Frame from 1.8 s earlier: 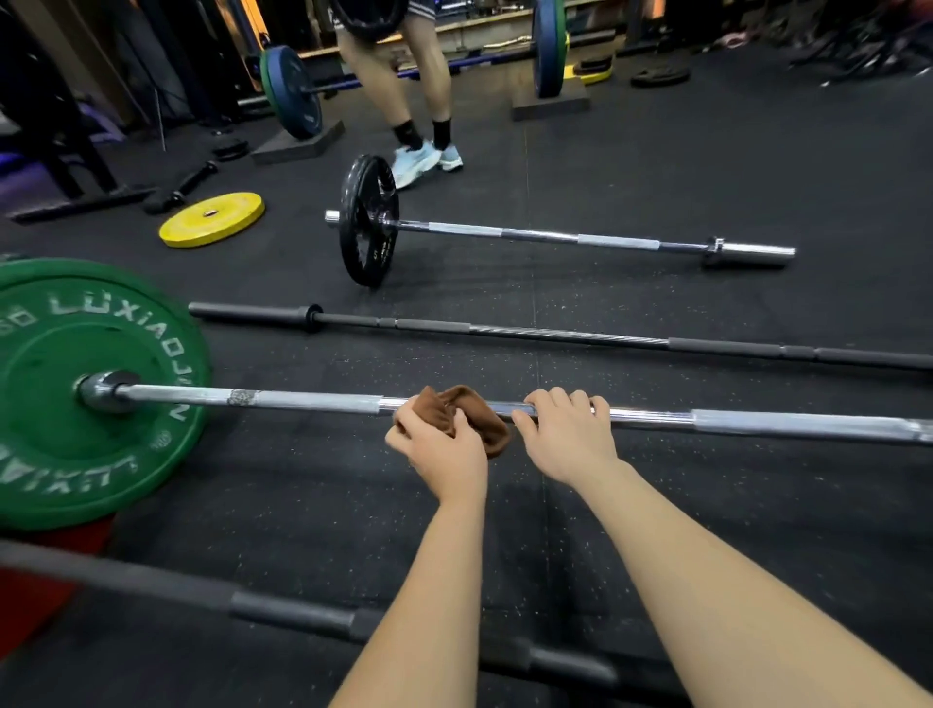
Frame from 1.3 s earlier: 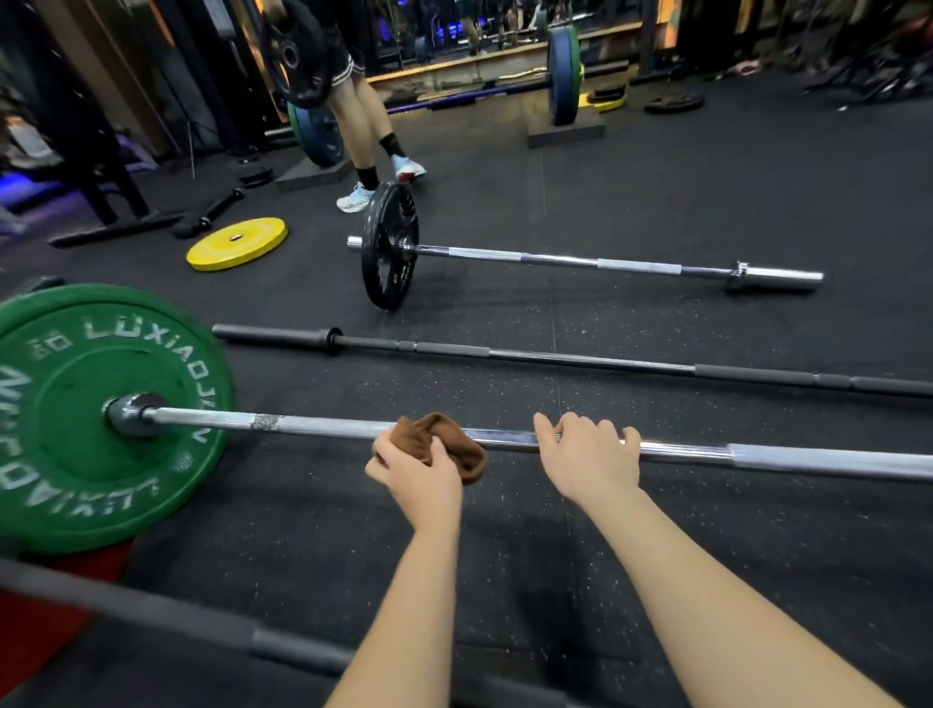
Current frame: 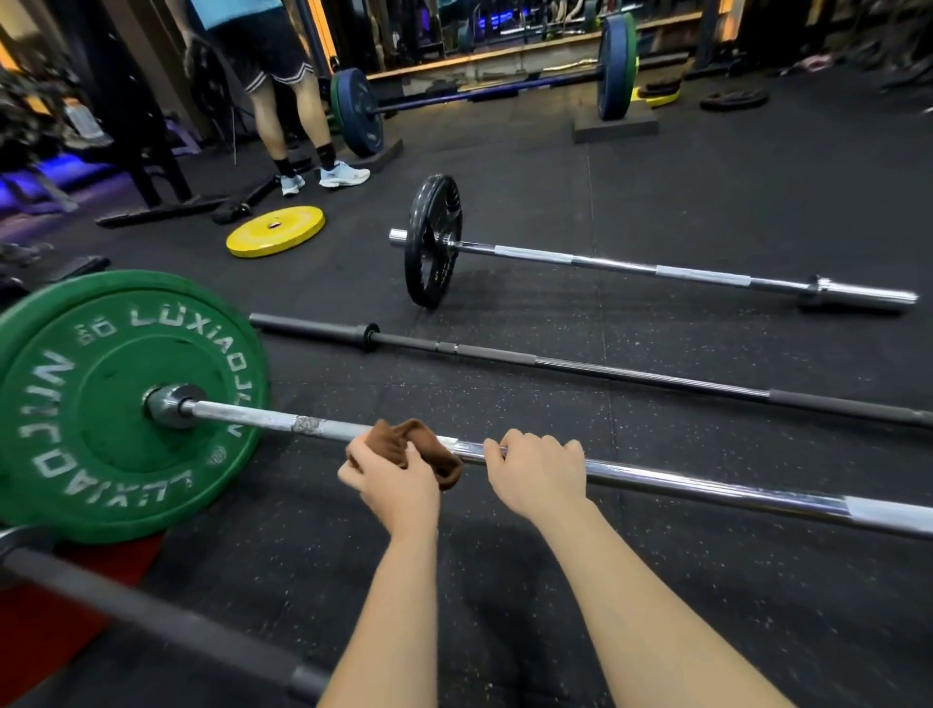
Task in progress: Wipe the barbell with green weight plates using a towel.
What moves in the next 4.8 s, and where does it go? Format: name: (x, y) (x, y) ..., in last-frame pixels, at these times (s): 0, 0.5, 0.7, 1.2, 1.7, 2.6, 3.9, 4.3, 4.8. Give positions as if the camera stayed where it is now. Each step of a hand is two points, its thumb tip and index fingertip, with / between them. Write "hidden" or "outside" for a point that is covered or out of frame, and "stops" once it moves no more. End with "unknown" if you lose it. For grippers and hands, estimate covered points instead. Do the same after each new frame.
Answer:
brown towel: (413, 450) (437, 455) (387, 447) (407, 450) (404, 446) (376, 436) (351, 436) (328, 430) (309, 428)
left hand: (410, 446)/(378, 433) (436, 451)/(404, 432) (387, 439)/(350, 434) (399, 445)/(366, 433) (397, 444)/(361, 439) (380, 440)/(357, 418) (356, 456)/(335, 433) (328, 445)/(307, 425) (310, 440)/(292, 414)
right hand: (494, 437)/(508, 455) (473, 424)/(484, 441) (472, 437)/(479, 448) (454, 429)/(475, 445) (458, 431)/(477, 443) (411, 424)/(429, 439) (418, 433)/(428, 437) stops

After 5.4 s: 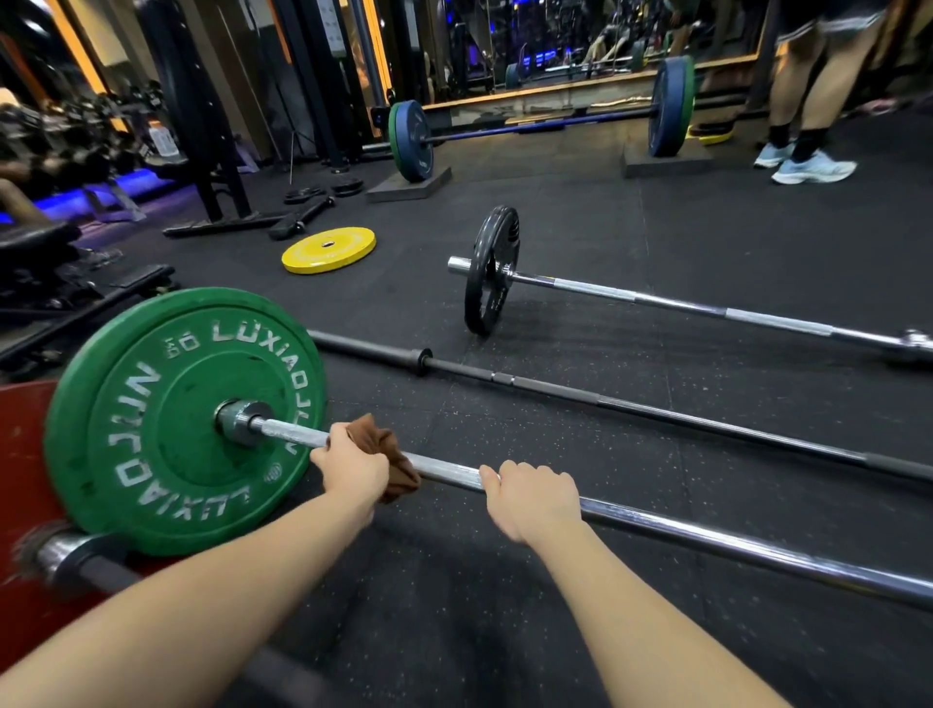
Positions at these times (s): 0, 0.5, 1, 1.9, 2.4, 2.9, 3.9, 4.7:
brown towel: (382, 454) (382, 460) (372, 461) (336, 453) (315, 452) (305, 450) (307, 449) (292, 447)
left hand: (372, 466)/(370, 437) (383, 461)/(360, 442) (376, 471)/(356, 451) (346, 459)/(325, 446) (323, 456)/(304, 443) (312, 457)/(296, 443) (314, 454)/(299, 442) (301, 454)/(288, 437)
right hand: (494, 471)/(510, 482) (491, 471)/(510, 479) (410, 453)/(433, 461) (399, 451)/(436, 464) (397, 450)/(443, 481) stops

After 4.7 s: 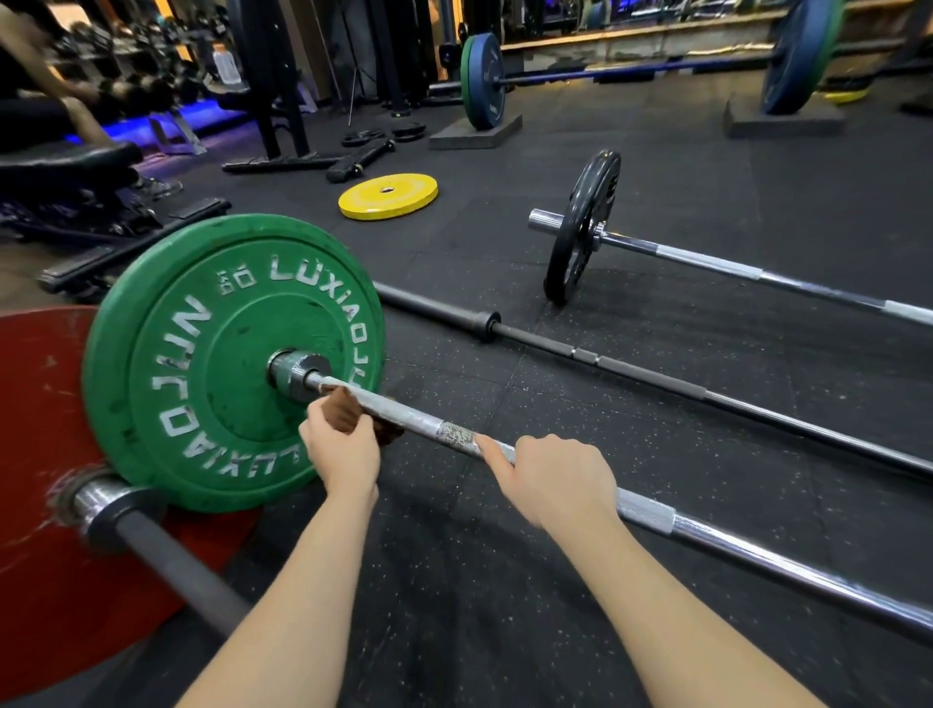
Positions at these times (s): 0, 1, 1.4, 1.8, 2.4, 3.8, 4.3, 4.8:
brown towel: (354, 415) (325, 404) (344, 404) (381, 368) (370, 405) (394, 384) (431, 413) (452, 433)
left hand: (364, 423)/(351, 402) (329, 415)/(318, 391) (349, 411)/(327, 386) (368, 377)/(379, 363) (385, 361)/(373, 377) (398, 390)/(393, 371) (421, 401)/(414, 387) (464, 412)/(440, 404)

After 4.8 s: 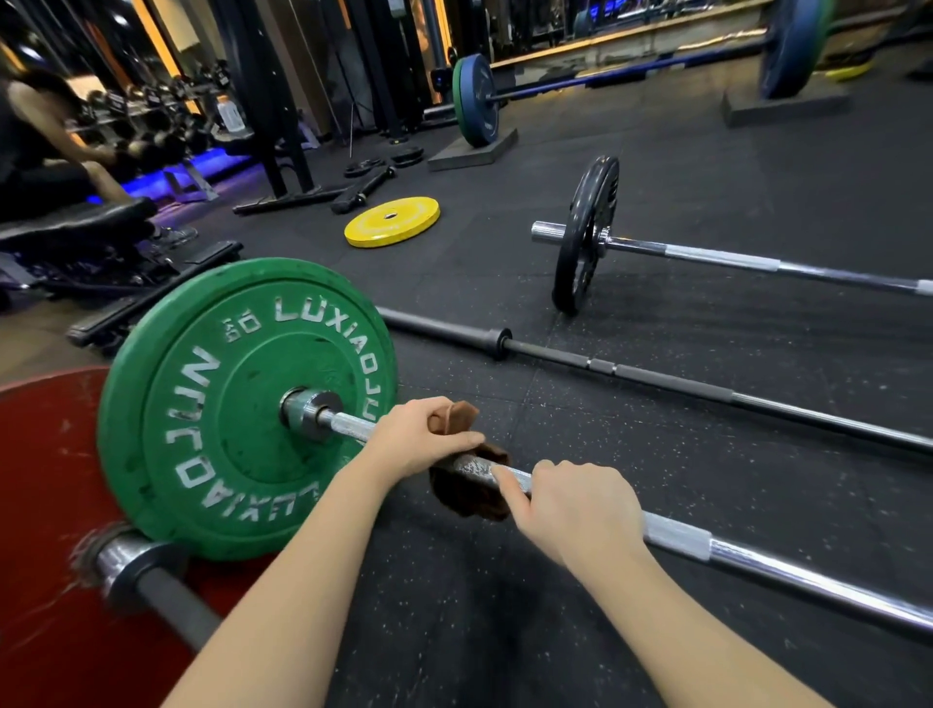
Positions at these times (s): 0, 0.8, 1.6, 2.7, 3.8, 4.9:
brown towel: (468, 461) (471, 463) (492, 450) (487, 475) (500, 473) (600, 480)
left hand: (478, 439)/(454, 432) (484, 441)/(461, 437) (497, 445)/(480, 435) (492, 433)/(477, 434) (514, 434)/(493, 438) (601, 452)/(585, 453)
right hand: (501, 467)/(551, 498) (501, 467)/(552, 494) (502, 468)/(549, 487) (499, 468)/(546, 488) (587, 550)/(598, 496) (730, 577)/(758, 562)

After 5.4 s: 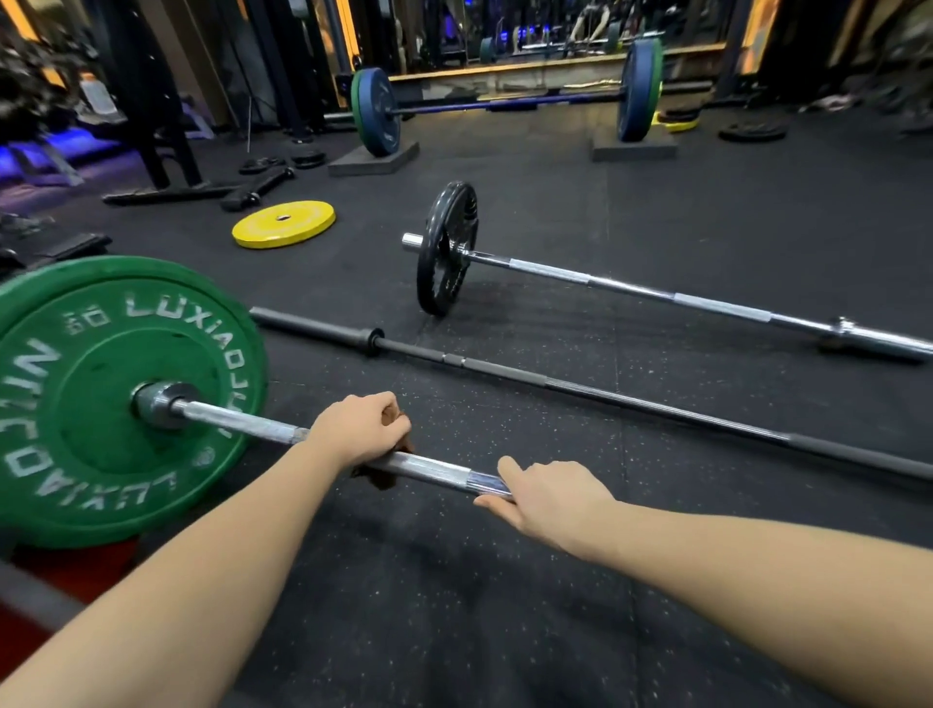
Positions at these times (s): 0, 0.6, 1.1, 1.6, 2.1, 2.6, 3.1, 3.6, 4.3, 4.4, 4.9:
brown towel: (385, 453) (392, 434) (491, 465) (492, 478) (448, 470) (490, 489) (602, 532) (591, 531) (621, 541) (706, 545) (578, 519)
left hand: (404, 418)/(387, 427) (413, 426)/(399, 427) (501, 447)/(479, 447) (495, 440)/(471, 445) (476, 436)/(451, 444) (513, 442)/(487, 453) (621, 464)/(589, 481) (613, 457)/(585, 467) (652, 470)/(619, 472) (699, 481)/(664, 485) (611, 459)/(582, 463)
right hand: (480, 498)/(518, 481) (483, 497)/(524, 495) (607, 508)/(631, 522) (609, 512)/(631, 524) (611, 513)/(643, 520) (659, 546)/(723, 546) (662, 543)/(726, 544) (679, 550)/(738, 537) (826, 579)/(885, 592) (826, 579)/(886, 591) (836, 592)/(887, 580)

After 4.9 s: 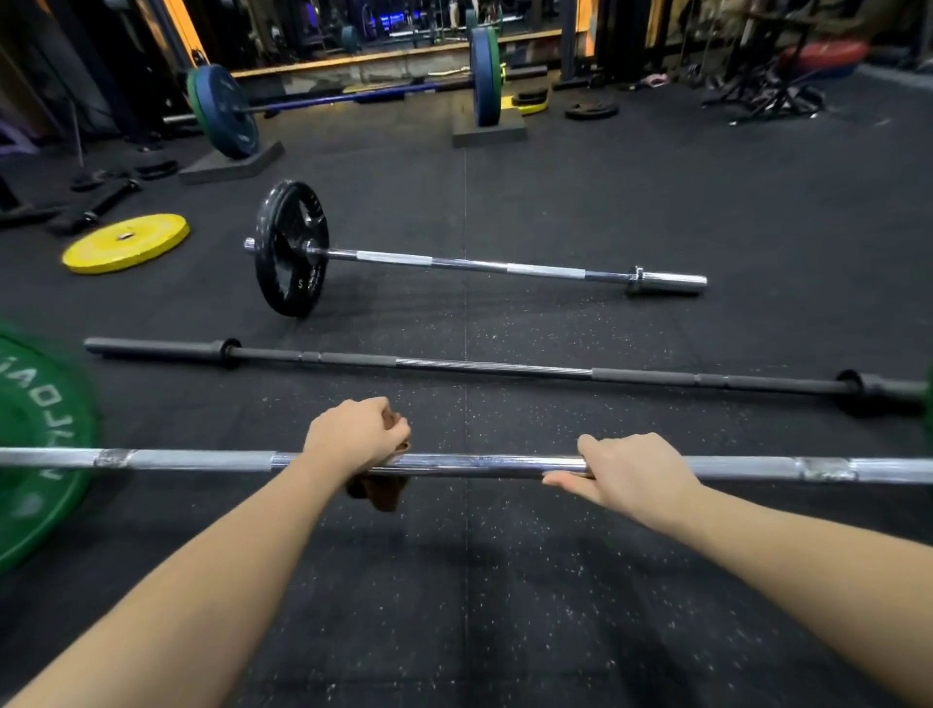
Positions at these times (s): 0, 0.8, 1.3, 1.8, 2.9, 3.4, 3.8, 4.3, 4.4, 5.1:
brown towel: (380, 473) (418, 448) (477, 461) (600, 461) (571, 446) (551, 457) (658, 462) (664, 463) (683, 466) (715, 435)
left hand: (403, 416)/(384, 425) (441, 425)/(416, 422) (504, 431)/(479, 428) (613, 439)/(581, 424) (593, 432)/(562, 421) (577, 437)/(552, 428) (671, 444)/(646, 429) (692, 443)/(657, 425) (705, 443)/(668, 425) (741, 393)/(699, 394)
right hand: (550, 479)/(601, 463) (609, 479)/(654, 467) (629, 484)/(682, 469) (631, 486)/(681, 466) (629, 483)/(684, 468) (636, 485)/(690, 468) (689, 482)/(726, 469) (696, 480)/(734, 460) (707, 483)/(753, 460) (687, 463)/(707, 396)

